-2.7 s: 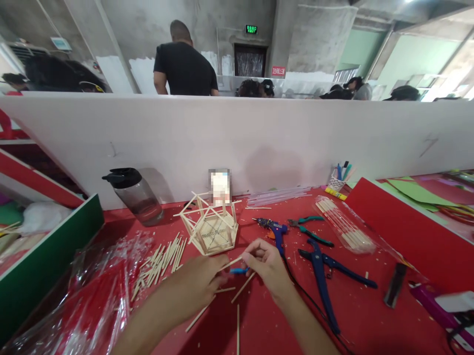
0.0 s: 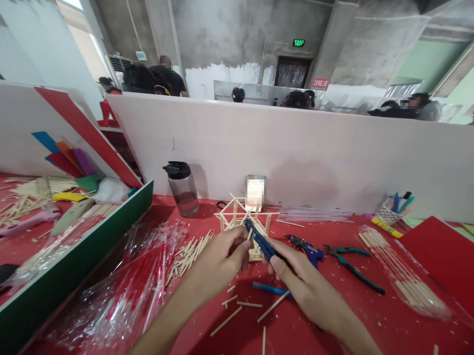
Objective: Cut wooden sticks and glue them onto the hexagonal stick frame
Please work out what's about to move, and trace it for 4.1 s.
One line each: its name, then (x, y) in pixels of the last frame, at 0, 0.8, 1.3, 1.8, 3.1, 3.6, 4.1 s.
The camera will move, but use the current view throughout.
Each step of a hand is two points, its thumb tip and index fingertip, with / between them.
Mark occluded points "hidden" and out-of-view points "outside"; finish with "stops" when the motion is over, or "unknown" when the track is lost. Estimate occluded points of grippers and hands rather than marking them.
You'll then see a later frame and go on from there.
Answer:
blue-handled cutters: (268, 251) (269, 251) (265, 256) (257, 273) (262, 263) stops
thin wooden stick: (247, 240) (248, 238) (248, 240) (235, 227) (236, 222) stops
left hand: (251, 242)/(253, 251) (253, 242)/(251, 254) (252, 244)/(246, 258) (240, 223)/(233, 231) (240, 221)/(229, 216) (236, 219)/(225, 216) (235, 219)/(223, 219)
right hand: (271, 258)/(257, 234) (270, 254)/(256, 236) (265, 253)/(252, 247) (260, 254)/(250, 279) (261, 252)/(254, 276) (261, 253)/(253, 277) (259, 253)/(251, 272)

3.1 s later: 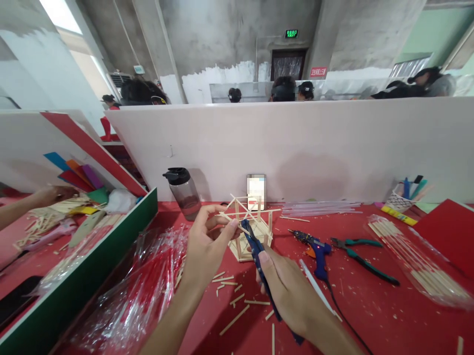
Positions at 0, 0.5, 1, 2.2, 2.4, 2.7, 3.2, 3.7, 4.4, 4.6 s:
blue-handled cutters: (261, 260) (261, 258) (261, 258) (257, 256) (263, 250) (341, 261) (361, 283) (363, 272) stops
thin wooden stick: (234, 222) (235, 224) (236, 224) (234, 225) (229, 222) (236, 226) (244, 235) (240, 227) stops
left hand: (238, 220)/(227, 216) (234, 218)/(223, 216) (233, 219)/(221, 219) (232, 220)/(219, 220) (230, 219)/(217, 220) (230, 221)/(228, 225) (234, 226)/(233, 232) (232, 223)/(233, 225) (233, 228)/(232, 235) (234, 229)/(233, 235)
right hand: (261, 250)/(256, 274) (261, 251)/(256, 275) (260, 251)/(254, 270) (261, 252)/(259, 279) (269, 247)/(264, 270) (326, 243)/(333, 250) (351, 267)/(350, 258) (245, 229)/(238, 236) (249, 229)/(246, 237) (251, 228)/(247, 236)

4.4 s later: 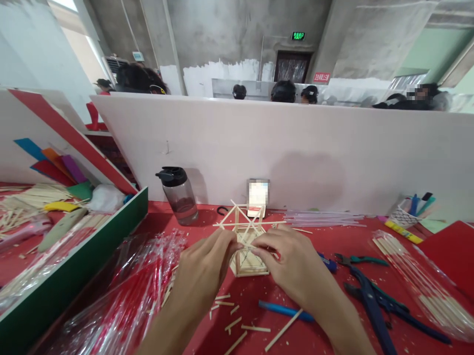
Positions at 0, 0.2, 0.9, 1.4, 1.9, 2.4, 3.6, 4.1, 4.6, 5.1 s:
thin wooden stick: (247, 246) (246, 245) (243, 249) (243, 249) (247, 248) (248, 248) (264, 236) (260, 231) (249, 228) (261, 211)
hexagonal stick frame: (249, 242) (249, 242) (249, 242) (249, 242) (249, 242) (249, 242) (250, 242) (251, 244) (254, 249) (256, 252)
left hand: (235, 245)/(232, 252) (235, 246)/(234, 251) (233, 241)/(238, 240) (232, 241)/(238, 241) (235, 247)/(237, 254) (228, 245)/(233, 248) (218, 258)/(231, 260) (226, 248)/(225, 255) (226, 250)/(227, 266) (226, 245)/(226, 249)
right hand: (253, 246)/(249, 256) (255, 245)/(250, 254) (252, 250)/(247, 255) (253, 249)/(247, 253) (253, 251)/(250, 248) (265, 247)/(261, 253) (270, 229)/(270, 233) (268, 231)/(269, 235) (265, 233)/(262, 238) (272, 221)/(263, 220)

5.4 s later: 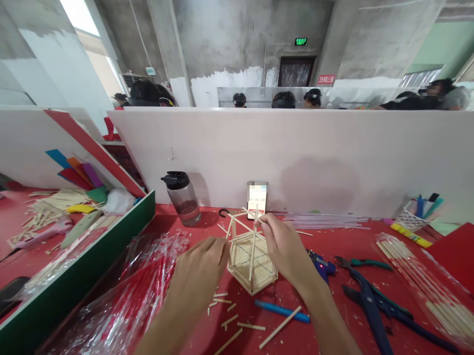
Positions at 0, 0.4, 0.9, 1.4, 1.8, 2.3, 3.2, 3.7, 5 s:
left hand: (220, 246)/(221, 255) (219, 244)/(219, 251) (219, 242)/(221, 246) (219, 243)/(219, 251) (223, 242)/(221, 251) (196, 230)/(193, 241) (220, 241)/(222, 246) (222, 240)/(222, 248) (216, 229)/(216, 238)

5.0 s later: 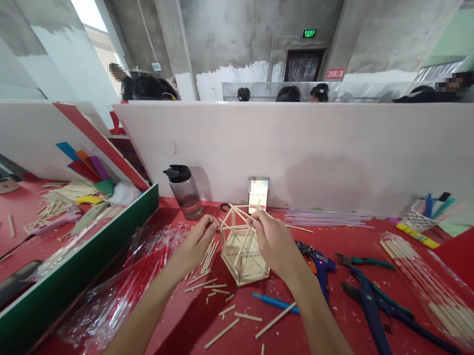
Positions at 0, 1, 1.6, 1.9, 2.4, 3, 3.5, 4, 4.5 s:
thin wooden stick: (245, 215) (247, 214) (252, 220) (250, 232) (241, 251) (240, 245) (245, 242) (242, 245) (240, 248)
left hand: (216, 221)/(215, 231) (184, 229)/(189, 229) (218, 246)/(224, 250) (241, 261)/(237, 268) (240, 253)/(240, 256) (233, 251)/(236, 258) (236, 251)/(234, 260) (231, 254)/(235, 257) (224, 259)/(222, 267)
right hand: (256, 221)/(250, 227) (257, 221)/(250, 225) (258, 223)/(253, 229) (254, 235)/(253, 239) (243, 243)/(238, 256) (243, 246)/(237, 257) (241, 244)/(234, 255) (243, 247)/(238, 260) (245, 243)/(238, 251)

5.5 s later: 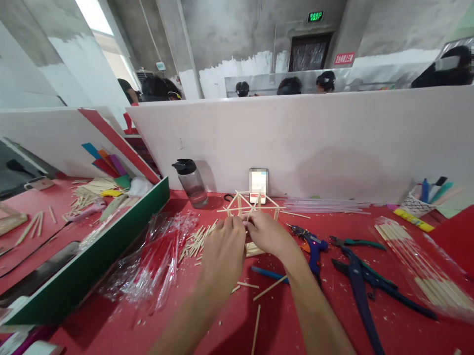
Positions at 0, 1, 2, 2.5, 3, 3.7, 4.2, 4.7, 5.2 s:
thin wooden stick: hidden hidden (257, 220) (274, 202) (266, 208) (245, 226) stops
hexagonal stick frame: (253, 224) (251, 224) (259, 223) (258, 225) (257, 222) (244, 222) stops
left hand: (231, 238)/(240, 232) (239, 225)/(237, 235) (194, 242)/(200, 246) (192, 228)/(208, 217) (244, 201)/(251, 198) (235, 217)/(237, 223) (231, 220)/(235, 224) (212, 227)/(217, 230) (196, 239)/(202, 240)
right hand: (245, 224)/(237, 233) (244, 226)/(237, 232) (259, 220)/(249, 224) (266, 213)/(258, 210) (270, 212)/(262, 217) (256, 223)/(251, 228) stops

